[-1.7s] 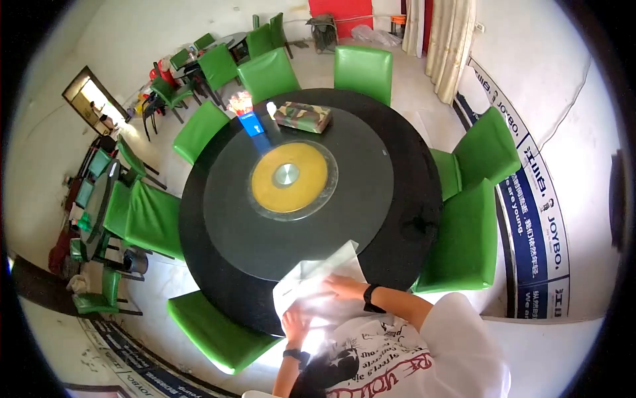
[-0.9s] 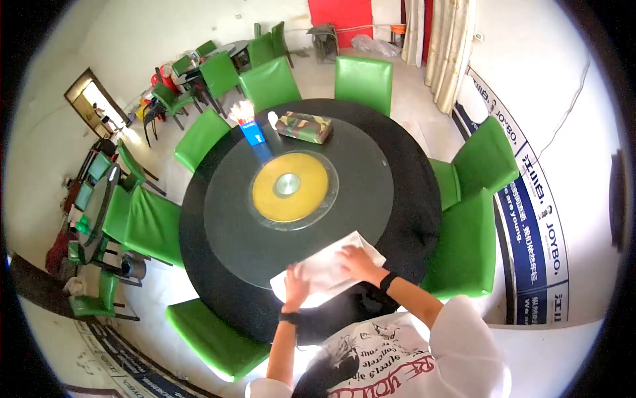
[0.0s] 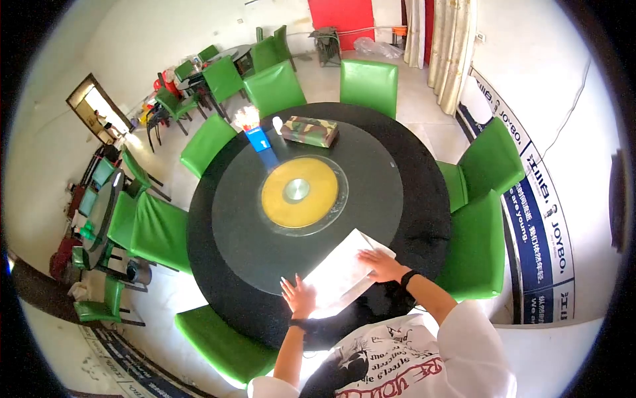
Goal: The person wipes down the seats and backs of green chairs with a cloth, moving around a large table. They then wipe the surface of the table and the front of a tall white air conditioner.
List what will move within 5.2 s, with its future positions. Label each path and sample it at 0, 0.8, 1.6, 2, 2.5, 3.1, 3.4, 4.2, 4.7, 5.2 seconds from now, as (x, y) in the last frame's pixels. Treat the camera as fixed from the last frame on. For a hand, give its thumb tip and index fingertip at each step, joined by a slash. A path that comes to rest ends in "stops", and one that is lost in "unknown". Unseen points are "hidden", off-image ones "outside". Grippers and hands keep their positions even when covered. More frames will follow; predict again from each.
white cloth: (343, 273) (307, 284) (321, 270) (306, 276) (368, 253) (296, 279) (348, 269) (324, 309) (327, 308) (415, 266)
left hand: (313, 286)/(296, 275) (286, 287)/(276, 282) (310, 287)/(301, 271) (301, 290)/(289, 277) (360, 280)/(356, 260) (285, 292)/(273, 279) (345, 297)/(334, 280) (317, 338)/(313, 322) (326, 335)/(318, 317) (327, 276)/(325, 274)
right hand: (368, 275)/(360, 257) (336, 299)/(322, 285) (350, 283)/(346, 275) (337, 287)/(331, 283) (391, 260)/(390, 255) (319, 306)/(316, 299) (376, 287)/(369, 284) (338, 317)/(338, 315) (333, 316)/(331, 312) (428, 271)/(429, 268)

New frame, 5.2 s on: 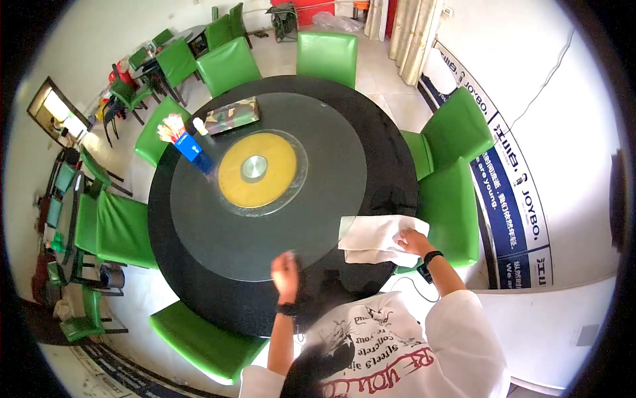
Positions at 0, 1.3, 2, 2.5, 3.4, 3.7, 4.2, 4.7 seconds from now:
white cloth: (382, 239) (353, 246) (341, 238) (339, 237) (327, 246) (311, 252) (364, 225) (306, 270)
left hand: (289, 257)/(288, 255) (255, 274)/(262, 272) (236, 270)/(242, 270) (277, 270)/(283, 273) (253, 276)/(254, 273) (280, 273)/(283, 273) (243, 277)/(248, 274) (282, 271)/(287, 274)
right hand: (396, 243)/(397, 240) (369, 268)/(357, 247) (359, 260)/(349, 239) (337, 272)/(330, 251) (358, 273)/(343, 255) (338, 276)/(328, 265) (393, 244)/(388, 235) (322, 295)/(311, 296)

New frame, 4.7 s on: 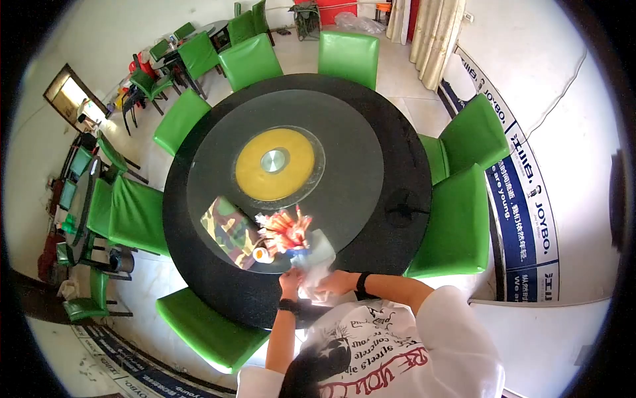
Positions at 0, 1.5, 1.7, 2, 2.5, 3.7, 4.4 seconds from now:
white cloth: (318, 267) (378, 233) (367, 238) (318, 259) (377, 231) (356, 242) (384, 225)
left hand: (294, 266)/(298, 269) (231, 273)/(238, 268) (243, 267)/(247, 260) (293, 276)/(291, 272) (241, 271)/(249, 266) (268, 273)/(266, 265) (232, 271)/(237, 266)
right hand: (332, 292)/(321, 292) (409, 253)/(405, 242) (378, 263)/(375, 256) (313, 285)/(309, 276) (408, 248)/(407, 238) (349, 273)/(350, 261) (407, 247)/(411, 235)

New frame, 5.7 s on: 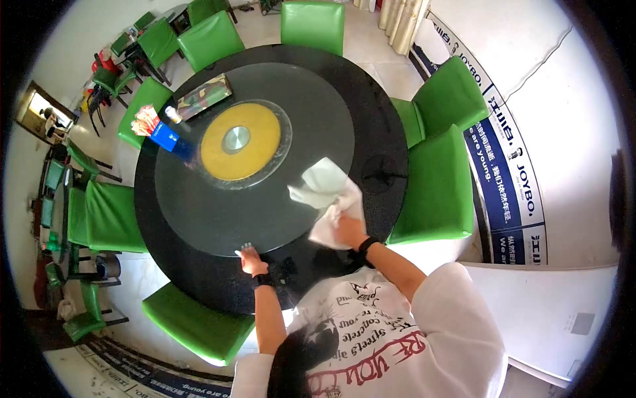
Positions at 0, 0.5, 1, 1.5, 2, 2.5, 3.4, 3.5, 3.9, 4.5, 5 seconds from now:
white cloth: (331, 200) (327, 215) (325, 222) (293, 258) (331, 252) (265, 290) (456, 214) (456, 206) (448, 261) (465, 210) (467, 225)
left hand: (236, 250)/(242, 244) (227, 253)/(236, 251) (230, 250)/(240, 246) (281, 270)/(279, 266) (319, 271)/(323, 272) (277, 299)/(275, 298) (431, 228)/(438, 209) (444, 228)/(451, 205) (431, 265)/(442, 253) (453, 219)/(465, 197) (454, 240)/(466, 220)
right hand: (333, 227)/(338, 220) (338, 245)/(336, 234) (332, 256)/(334, 248) (318, 273)/(314, 264) (365, 244)/(356, 234) (276, 292)/(269, 282) (462, 238)/(473, 222) (460, 236)/(473, 211) (456, 273)/(456, 259) (465, 212)/(475, 194) (465, 232)/(471, 216)

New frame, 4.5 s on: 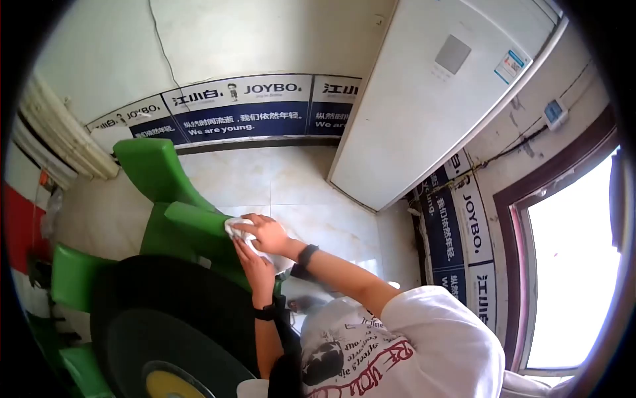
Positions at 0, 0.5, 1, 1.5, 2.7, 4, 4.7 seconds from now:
white cloth: (252, 239) (270, 241) (381, 184) (455, 142) (465, 67) (384, 70) (436, 133)
left hand: (261, 255)/(238, 237) (283, 263)/(263, 246) (377, 200)/(355, 173) (446, 138)/(448, 126) (459, 72)/(455, 51) (383, 66)/(378, 65) (437, 150)/(448, 139)
right hand: (255, 238)/(236, 225) (278, 240)/(260, 234) (391, 183)/(381, 177) (466, 165)/(464, 151) (461, 75)/(472, 72) (394, 95)/(393, 80) (457, 145)/(458, 144)

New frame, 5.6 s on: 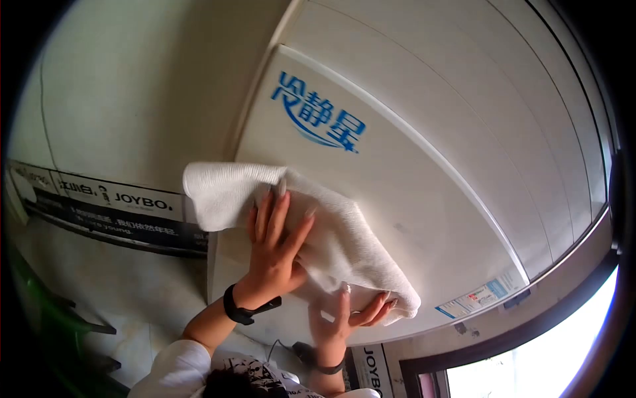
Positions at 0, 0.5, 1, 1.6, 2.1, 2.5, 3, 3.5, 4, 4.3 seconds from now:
white cloth: (313, 231) (262, 296) (285, 334) (336, 324) (321, 277) (252, 255) (258, 271) (348, 347) (344, 351) (368, 354)
left hand: (302, 254)/(314, 214) (249, 300)/(235, 279) (242, 330)/(258, 327) (291, 337)/(309, 332) (275, 299)/(282, 280) (249, 284)/(231, 252) (275, 304)/(267, 274) (335, 356)/(347, 340) (334, 355)/(354, 354) (324, 347)/(345, 343)
right hand: (316, 299)/(337, 289) (280, 332)/(275, 318) (300, 360)/(302, 351) (321, 334)/(351, 330) (280, 296)/(329, 279) (234, 280)/(241, 258) (257, 299)/(253, 288) (342, 344)/(360, 340) (348, 358)/(357, 348) (334, 365)/(342, 353)

